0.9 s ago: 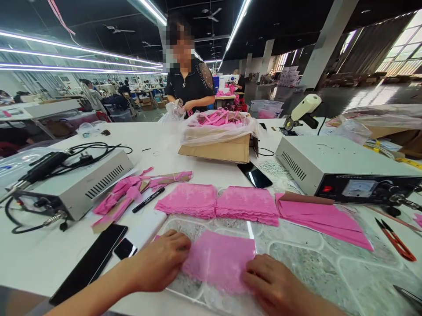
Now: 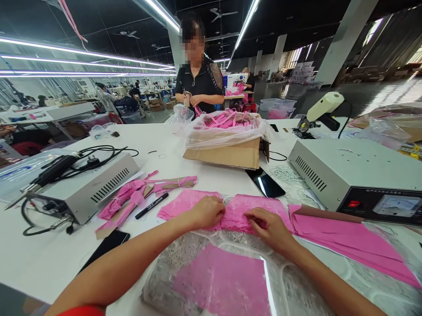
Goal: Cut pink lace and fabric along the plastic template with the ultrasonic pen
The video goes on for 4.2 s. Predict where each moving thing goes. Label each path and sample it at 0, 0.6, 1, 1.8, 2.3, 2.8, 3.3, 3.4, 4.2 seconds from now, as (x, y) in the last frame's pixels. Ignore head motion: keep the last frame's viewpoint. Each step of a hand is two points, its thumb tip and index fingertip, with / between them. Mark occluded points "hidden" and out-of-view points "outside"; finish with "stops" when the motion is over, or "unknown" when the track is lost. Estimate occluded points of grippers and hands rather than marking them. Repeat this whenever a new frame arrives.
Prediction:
pink lace piece: (249, 210) (245, 207) (245, 207) (260, 185) (330, 293) (329, 303) (320, 298) stops
plain pink fabric piece: (349, 242) (349, 242) (349, 242) (349, 242) (349, 242) (349, 242) (343, 226) (343, 226) (322, 219)
left hand: (225, 219)/(226, 211) (227, 220)/(227, 211) (228, 214)/(228, 207) (274, 204)/(262, 202) (289, 300)/(292, 310) (301, 265)/(303, 272) (321, 232)/(323, 222) (321, 231)/(321, 221) (317, 215)/(315, 208)
right hand: (250, 219)/(242, 217) (248, 219)/(242, 217) (249, 217)/(243, 216) (265, 178)/(263, 179) outside (391, 295)/(370, 286) (354, 244)/(340, 243) (353, 242)/(339, 240) (326, 227)/(318, 228)

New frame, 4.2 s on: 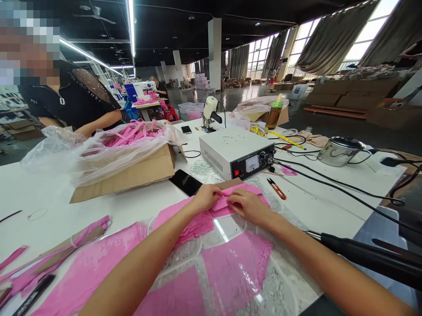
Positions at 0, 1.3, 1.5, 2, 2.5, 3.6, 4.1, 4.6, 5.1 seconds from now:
plain pink fabric piece: (228, 198) (220, 203) (221, 203) (221, 202) (221, 201) (242, 259) (243, 266) (238, 268) (258, 272)
left hand: (226, 196)/(224, 191) (220, 208)/(222, 202) (220, 209)/(222, 202) (219, 208)/(221, 201) (219, 200)/(220, 194) (231, 301)/(232, 304) (251, 240)/(250, 249) (251, 233)/(244, 231) (256, 247)/(256, 255)
right hand: (231, 204)/(228, 206) (224, 204)/(225, 213) (225, 203)/(225, 211) (225, 202)/(226, 211) (218, 203)/(221, 203) (275, 253)/(268, 251) (274, 239)/(268, 240) (268, 240)/(265, 246) (282, 256)/(276, 254)

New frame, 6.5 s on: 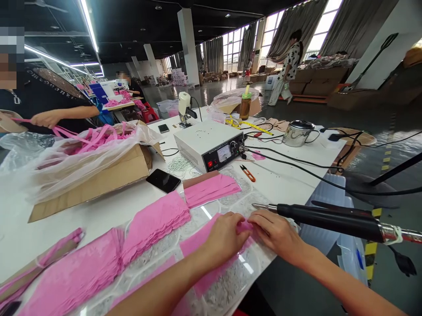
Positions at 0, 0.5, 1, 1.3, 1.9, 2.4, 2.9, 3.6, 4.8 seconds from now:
left hand: (245, 231)/(247, 230) (233, 235)/(241, 235) (233, 235)/(240, 240) (234, 234)/(239, 242) (235, 234)/(239, 243) (240, 236)/(239, 240) (237, 230)/(241, 235) (231, 231)/(236, 239) (232, 232)/(240, 219)
right hand: (255, 222)/(249, 225) (257, 226)/(254, 228) (256, 222)/(255, 228) (258, 221)/(254, 228) (259, 224)/(256, 231) (260, 220)/(256, 230) (247, 218)/(248, 226) (252, 218)/(249, 223) (253, 224)/(251, 230)

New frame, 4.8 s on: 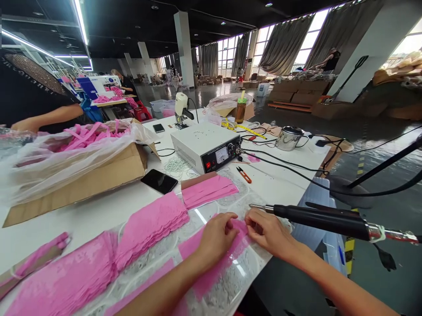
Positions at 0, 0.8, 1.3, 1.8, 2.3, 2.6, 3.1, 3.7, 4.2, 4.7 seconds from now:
plain pink fabric piece: (223, 251) (224, 251) (226, 250) (219, 254) outside outside outside outside stops
left hand: (231, 232)/(239, 220) (233, 231)/(241, 230) (231, 232)/(239, 235) (222, 225)/(217, 229) (128, 298)/(124, 300) outside outside outside outside outside
right hand: (252, 224)/(250, 229) (249, 230)/(249, 237) (247, 225)/(248, 231) (247, 231)/(244, 229) (199, 278)/(184, 282) outside (183, 305)/outside (181, 264)/(180, 273) (173, 269)/(173, 279) (185, 304)/(174, 315)

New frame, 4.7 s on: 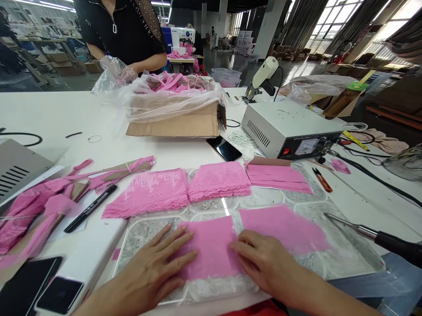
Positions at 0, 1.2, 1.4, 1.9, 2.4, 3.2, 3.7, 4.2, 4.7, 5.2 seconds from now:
plain pink fabric piece: (284, 228) (295, 226) (304, 224) (289, 222) (289, 223) (278, 226) stops
black ultrasonic pen: (397, 246) (397, 246) (397, 246) (397, 246) (397, 246) outside outside hidden hidden hidden
left hand: (183, 275)/(200, 254) (247, 248)/(274, 249) (275, 245)/(294, 239) (275, 246)/(297, 243) (279, 251)/(301, 247) (307, 249)/(328, 243) (306, 250)/(327, 247) (304, 254)/(324, 251) (305, 255)/(324, 254) (315, 259)/(330, 254)
right hand: (242, 250)/(231, 252) (343, 253)/(332, 245) (344, 237)/(333, 233) (326, 223)/(321, 227) (331, 229)/(327, 232) (396, 245)/(400, 234) (417, 239)/outside outside outside outside

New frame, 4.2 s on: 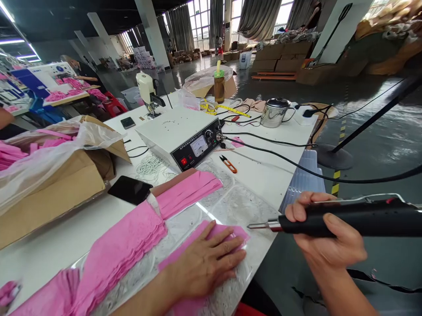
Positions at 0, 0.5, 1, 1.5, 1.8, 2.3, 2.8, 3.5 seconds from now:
black ultrasonic pen: (349, 219) (344, 225) (349, 225) (287, 269) (261, 304) outside outside outside
left hand: (233, 274)/(245, 254) (234, 274)/(247, 257) (237, 279)/(248, 257) outside/(187, 305) outside/(192, 314) outside outside outside
right hand: (321, 206)/(313, 203) (312, 215)/(307, 214) (316, 216)/(309, 213) (293, 255)/(274, 250) (256, 315)/(245, 289) outside outside outside

